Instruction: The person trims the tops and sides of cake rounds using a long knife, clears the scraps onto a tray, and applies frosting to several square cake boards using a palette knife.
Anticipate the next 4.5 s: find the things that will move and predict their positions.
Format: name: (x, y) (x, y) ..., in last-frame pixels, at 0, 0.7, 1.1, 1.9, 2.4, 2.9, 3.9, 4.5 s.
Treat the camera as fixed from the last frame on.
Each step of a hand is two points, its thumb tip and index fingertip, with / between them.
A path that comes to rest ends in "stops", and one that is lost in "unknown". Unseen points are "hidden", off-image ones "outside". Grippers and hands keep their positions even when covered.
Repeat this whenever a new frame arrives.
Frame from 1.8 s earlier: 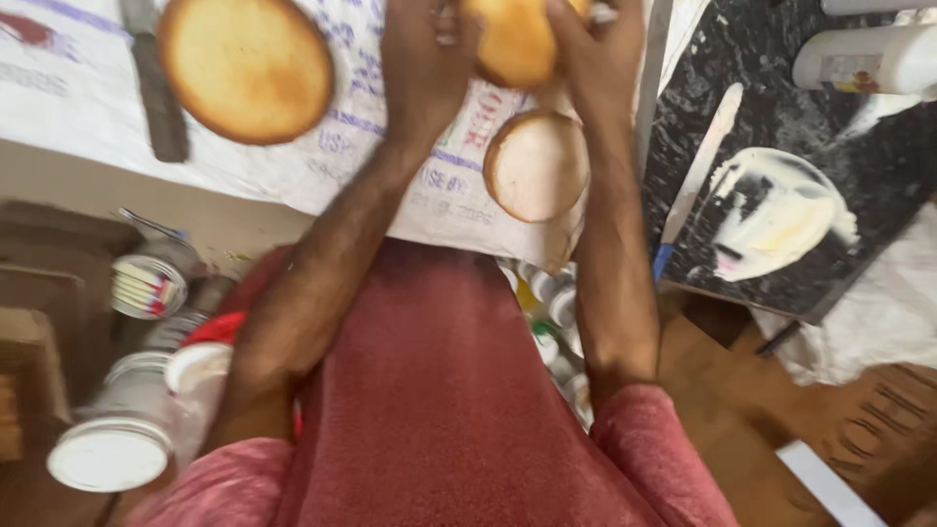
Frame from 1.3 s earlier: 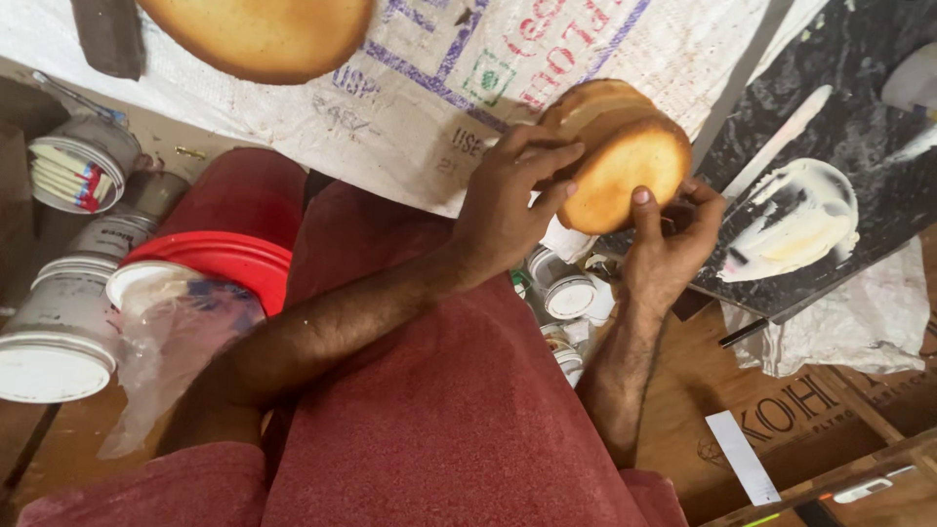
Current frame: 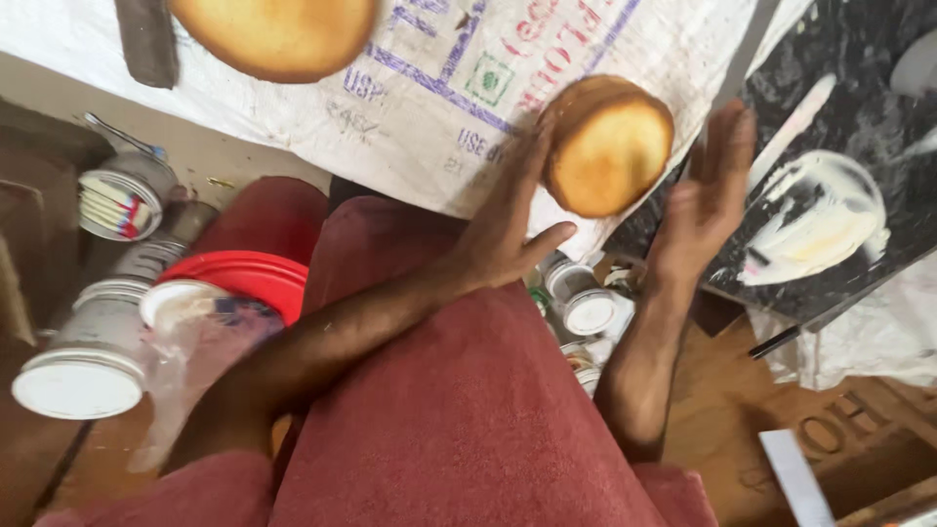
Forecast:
golden cake top layer: (611, 154) (616, 110) (618, 81) (635, 70) (585, 47) (597, 62) outside hidden
golden cake top layer: (275, 21) (275, 21) (275, 21) (275, 21) (275, 21) (275, 21) (427, 68) (624, 127)
blue-handled palette knife: (780, 143) (780, 143) (780, 143) (780, 143) (780, 143) (780, 143) (780, 143) (769, 258)
left hand: (574, 220)/(543, 129) (611, 101)/(602, 15) (591, 167)/(656, 73) (593, 54)/outside (568, 15)/outside (578, 20)/outside (430, 61)/outside (599, 106)/(590, 44)
right hand: (631, 181)/(709, 102) (669, 138)/(689, 98) (719, 145)/(733, 100) (664, 93)/(712, 51) (643, 57)/(692, 11) (607, 43)/outside (630, 236)/(645, 220) (696, 294)/(741, 278)

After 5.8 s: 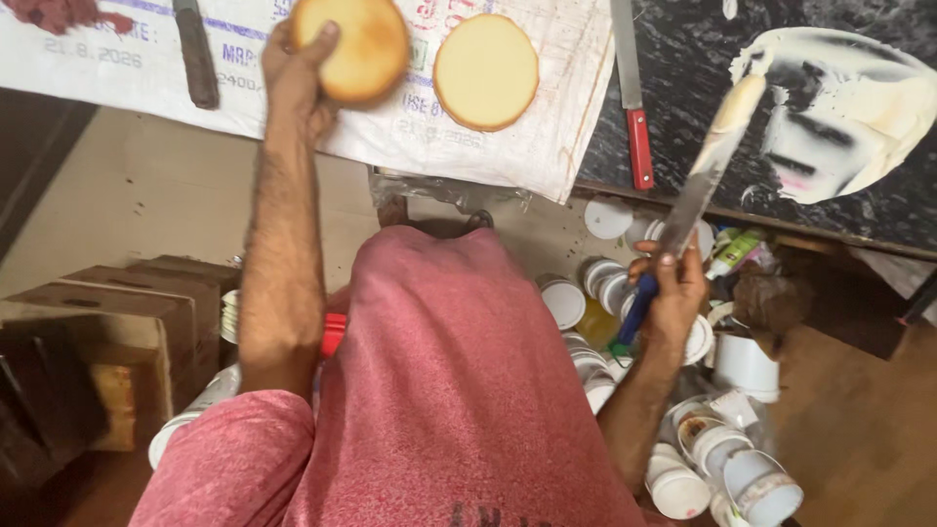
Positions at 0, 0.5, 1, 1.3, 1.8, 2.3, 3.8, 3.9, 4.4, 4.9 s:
golden cake top layer: (350, 44) (323, 43) stops
blue-handled palette knife: (691, 205) (585, 196) (585, 197) (596, 210) (589, 206) (524, 177) (523, 170) (492, 194) (476, 213) (613, 173)
left hand: (347, 31)/(321, 11) (483, 141)/(466, 45) (480, 190)/(469, 83) (504, 169)/(480, 66) (505, 171)/(490, 62) (464, 127)/(436, 70) (419, 102)/(411, 67) (417, 101)/(411, 66) (396, 95)/(404, 62) (388, 92)/(386, 64)
right hand: (665, 250)/(682, 221) (564, 244)/(587, 211) (558, 244)/(581, 215) (568, 254)/(593, 226) (567, 250)/(589, 220) (518, 221)/(531, 185) (516, 222)/(519, 184) (502, 251)/(503, 214) (494, 237)/(490, 196) (609, 227)/(612, 199)

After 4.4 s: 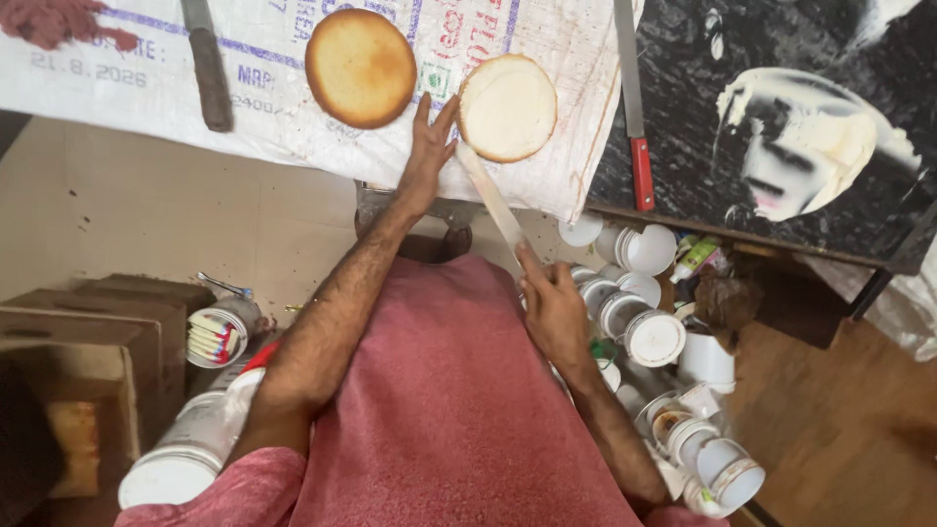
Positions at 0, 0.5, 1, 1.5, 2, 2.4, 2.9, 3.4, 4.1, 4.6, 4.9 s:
golden cake top layer: (360, 67) (360, 67) (359, 75) (478, 117) (514, 121) (512, 113) (502, 97) (489, 64) (482, 66) (434, 62) (428, 70)
round cake bottom layer: (507, 108) (507, 108) (490, 99) (427, 30) (427, 30) (427, 30) (426, 25) outside hidden hidden hidden
blue-handled palette knife: (515, 242) (633, 200) (712, 170) stops
left hand: (440, 128)/(435, 89) (433, 126)/(416, 90) (323, 95)/(290, 77) (419, 123)/(408, 91) (468, 132)/(457, 101) (468, 130)/(440, 89) (471, 127)/(446, 84) (499, 77)/(442, 18) (453, 67)/(409, 25) (390, 52)/(353, 30) (392, 43)/(369, 14)
right hand: (533, 264)/(531, 226) (631, 250)/(636, 224) (499, 107)/(504, 78) (483, 109)/(510, 83) (534, 118)/(555, 104) (537, 104)/(566, 78) (478, 149)/(495, 50) (522, 74)/(560, 42) (521, 70)/(552, 39) (477, 65)/(509, 26) (460, 54)/(488, 12)

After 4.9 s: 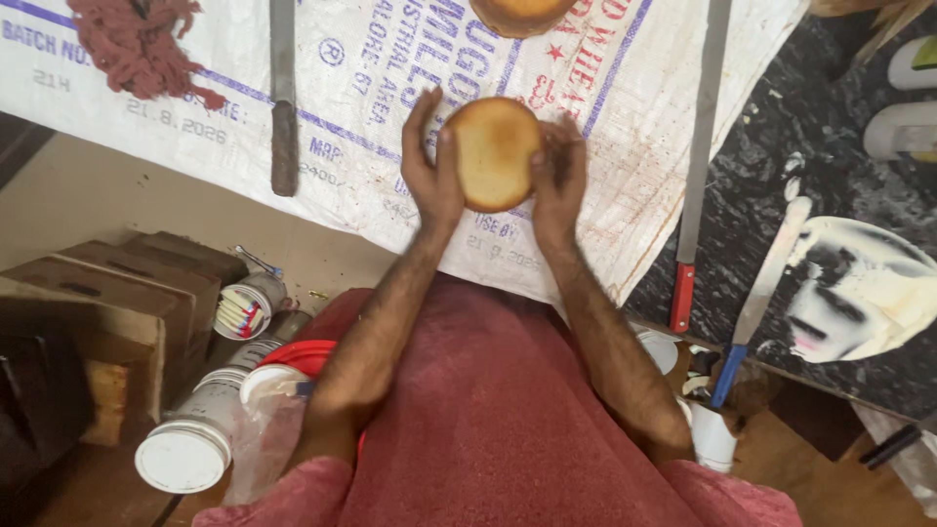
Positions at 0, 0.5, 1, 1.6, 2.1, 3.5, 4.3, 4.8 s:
golden cake top layer: (492, 154) (509, 150) (529, 141) (417, 73) outside outside hidden hidden
golden cake top layer: hidden hidden hidden outside outside (556, 173) (390, 121) (390, 121)
blue-handled palette knife: (761, 297) (761, 297) (761, 297) (761, 297) (761, 297) (790, 310) (697, 321) (660, 316)
left hand: (462, 125)/(445, 91) (517, 147)/(501, 98) (557, 160)/(539, 86) outside outside (556, 176)/(523, 121) (573, 265)/(584, 170) (578, 293)/(568, 203)
right hand: (526, 142)/(562, 102) (595, 146)/(621, 105) (618, 150)/(634, 122) (415, 125)/(449, 106) (511, 222)/(523, 205) (778, 348)/(780, 334) (669, 383)/(696, 339) (642, 372)/(662, 336)

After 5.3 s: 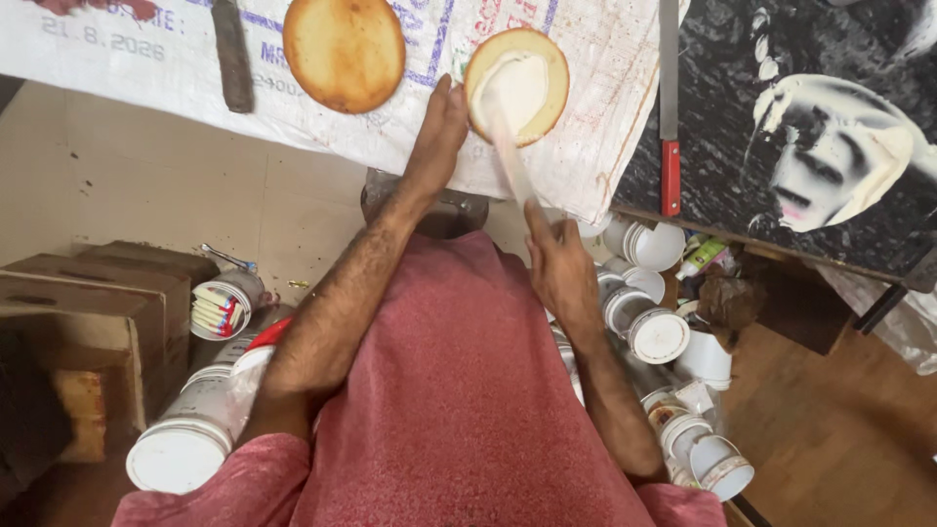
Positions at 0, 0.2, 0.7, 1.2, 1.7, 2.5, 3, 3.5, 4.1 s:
golden cake top layer: (344, 50) (344, 50) (344, 50) (344, 50) (344, 50) (344, 50) (344, 50) (339, 58) (521, 94)
round cake bottom layer: (517, 86) (517, 86) (517, 86) (517, 86) (517, 86) (517, 86) (517, 86) (510, 85) (469, 47)
blue-handled palette knife: (524, 198) (564, 176) (514, 178) (569, 173) (559, 152) (536, 203) (709, 175) (702, 138) (702, 138)
left hand: (454, 91)/(447, 74) (442, 89)/(441, 75) (394, 89)/(405, 68) (465, 93)/(453, 63) (439, 89)/(446, 67) (443, 96)/(441, 70) (442, 102)/(439, 75) (322, 100)/(275, 81) (474, 121)/(463, 75)
right hand: (535, 235)/(534, 199) (560, 222)/(561, 186) (527, 220)/(526, 184) (565, 212)/(569, 183) (563, 201)/(564, 164) (555, 218)/(552, 178) (672, 223)/(686, 197) (464, 127)/(471, 91) (548, 108)/(570, 78)

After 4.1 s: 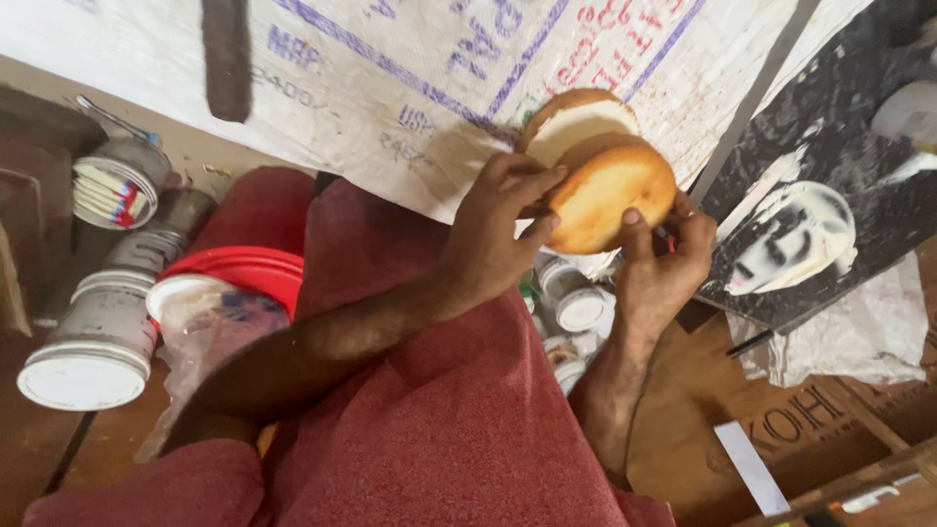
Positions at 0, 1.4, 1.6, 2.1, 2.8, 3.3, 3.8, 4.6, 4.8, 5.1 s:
golden cake top layer: (609, 195) (611, 178) (584, 173) (588, 140) (535, 128) (498, 63) (515, 55) (489, 64) (485, 67) (445, 18)
left hand: (549, 215)/(559, 164) (447, 139)/(449, 108) (474, 141)/(468, 105) (630, 206)/(695, 152) (528, 124)/(470, 66) (453, 78)/(403, 11) (459, 36)/outside (496, 33)/outside (533, 88)/(537, 1) (527, 138)/(564, 33)
right hand: (625, 208)/(662, 187) (543, 214)/(522, 184) (659, 198)/(668, 160) (725, 252)/(751, 210) (625, 156)/(667, 110) (559, 89)/(609, 46) (560, 76)/(608, 18) (543, 73)/outside (620, 90)/(633, 13) (610, 95)/(636, 38)

